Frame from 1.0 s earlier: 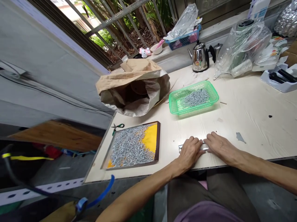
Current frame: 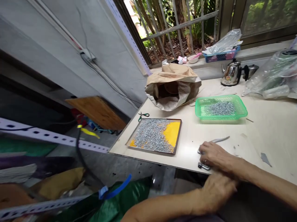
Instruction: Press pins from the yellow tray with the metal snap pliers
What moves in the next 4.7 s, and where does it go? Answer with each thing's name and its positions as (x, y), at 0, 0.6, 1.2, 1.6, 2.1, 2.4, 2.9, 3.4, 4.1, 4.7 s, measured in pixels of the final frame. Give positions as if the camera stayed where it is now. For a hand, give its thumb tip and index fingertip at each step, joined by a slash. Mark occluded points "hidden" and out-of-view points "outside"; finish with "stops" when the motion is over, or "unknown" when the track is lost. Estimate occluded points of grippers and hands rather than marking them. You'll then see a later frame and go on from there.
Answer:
metal snap pliers: (210, 155) (209, 157) (210, 156) (213, 149) (210, 154) (213, 156) stops
left hand: (238, 191)/(241, 187) (173, 144)/(171, 149) (173, 135)/(171, 140) (203, 146)/(202, 149) (203, 155)/(201, 157) (202, 157)/(199, 161) (208, 163)/(195, 167) (209, 163)/(201, 168) (209, 161)/(201, 169) (210, 163)/(200, 170)
right hand: (205, 155)/(206, 159) (214, 111)/(210, 108) (221, 159)/(216, 160) (202, 147)/(199, 157) (209, 158)/(204, 158) (226, 162)/(221, 158) (229, 164)/(225, 168) (234, 165)/(225, 167) (231, 163)/(225, 167) (227, 166)/(223, 163)

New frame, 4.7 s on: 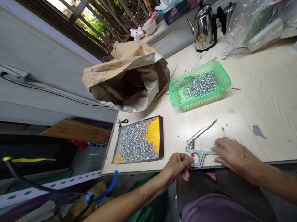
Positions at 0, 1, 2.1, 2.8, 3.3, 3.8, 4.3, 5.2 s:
metal snap pliers: (200, 151) (210, 150) (199, 145) (204, 141) (202, 147) (204, 142) (202, 143) (202, 149)
left hand: (198, 158)/(192, 164) (218, 158)/(213, 138) (227, 158)/(225, 146) (223, 153)/(228, 150) (154, 145)/(155, 148) (164, 146)/(166, 147) (196, 148)/(193, 151) (203, 157)/(194, 162)
right hand: (217, 154)/(213, 151) (222, 150)/(214, 140) (205, 129)/(202, 131) (190, 148)/(192, 152) (194, 101)/(189, 98) (217, 144)/(219, 151) (223, 143)/(216, 151) (215, 152)/(205, 128)

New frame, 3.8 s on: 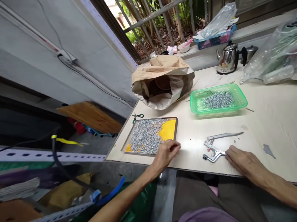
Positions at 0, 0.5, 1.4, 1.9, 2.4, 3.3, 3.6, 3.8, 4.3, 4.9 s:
metal snap pliers: (216, 149) (215, 149) (213, 156) (219, 154) (223, 149) (213, 150) (209, 149) (211, 152) (211, 149) (215, 151)
left hand: (178, 145)/(179, 147) (208, 153)/(203, 157) (213, 164)/(203, 166) (222, 165)/(220, 148) (226, 150)/(223, 148) (242, 193)/(244, 183) (161, 134)/(163, 134) (159, 129)/(159, 130) (169, 133)/(171, 134) (205, 154)/(202, 157)
right hand: (228, 154)/(230, 161) (235, 153)/(227, 160) (224, 162)/(217, 137) (226, 161)/(221, 145) (227, 148)/(228, 151) (207, 148)/(205, 154) (198, 146)/(197, 153) (204, 122)/(200, 123) (220, 151)/(219, 152) (233, 159)/(225, 162)

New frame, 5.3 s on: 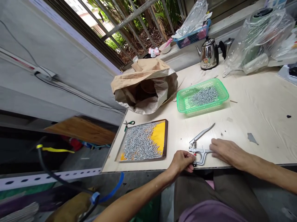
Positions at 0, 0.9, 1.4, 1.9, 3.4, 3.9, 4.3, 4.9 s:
metal snap pliers: (201, 150) (205, 149) (210, 144) (198, 145) (197, 148) (200, 147) (201, 148) (200, 152)
left hand: (197, 157)/(195, 160) (208, 158)/(205, 145) (213, 147)/(212, 140) (214, 152)/(218, 144) (153, 128)/(155, 130) (192, 150)/(191, 154) (194, 154)/(192, 158) (198, 158)/(193, 163)
right hand: (214, 152)/(210, 150) (215, 153)/(211, 140) (217, 145)/(214, 142) (217, 139)/(213, 133) (209, 147)/(206, 145) (214, 149)/(214, 156) (215, 150)/(213, 156) (213, 156)/(203, 135)

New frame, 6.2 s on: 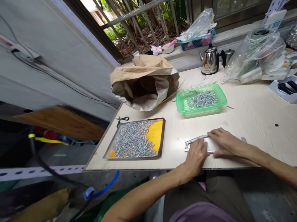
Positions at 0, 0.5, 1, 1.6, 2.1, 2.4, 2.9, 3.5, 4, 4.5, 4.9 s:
metal snap pliers: (200, 143) (194, 151) (192, 152) (195, 151) (195, 151) (195, 152) (196, 153) (195, 153) (203, 149) (197, 139) (194, 145)
left hand: (208, 153)/(209, 145) (215, 163)/(219, 157) (148, 132)/(151, 132) (155, 134)/(157, 136) (189, 154)/(186, 157) (189, 159)/(186, 161) (190, 161)/(184, 165) (188, 161)/(184, 167) (206, 157)/(205, 139) (207, 148)/(207, 141) (214, 158)/(216, 150)
right hand: (212, 150)/(207, 138) (195, 143)/(194, 144) (182, 133)/(179, 137) (203, 152)/(201, 153) (210, 155)/(208, 162) (212, 157)/(208, 162) (206, 158)/(203, 151) (206, 156)/(200, 138) (212, 155)/(206, 140) (211, 146)/(207, 136) (201, 130)/(200, 131)

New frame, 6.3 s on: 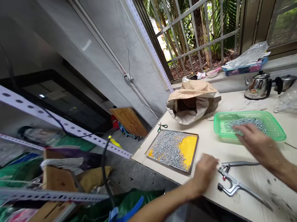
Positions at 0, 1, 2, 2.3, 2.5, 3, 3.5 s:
left hand: (215, 163)/(218, 163) (187, 143)/(183, 147) (185, 151)/(181, 152) (183, 149)/(180, 151) (186, 154)/(183, 153) (226, 182)/(220, 181) (228, 186)/(220, 187)
right hand: (237, 137)/(231, 130) (220, 163)/(214, 166) (181, 147)/(182, 150) (182, 145)/(183, 148) (195, 152)/(193, 150) (257, 195)/(256, 201) (262, 198)/(261, 208)

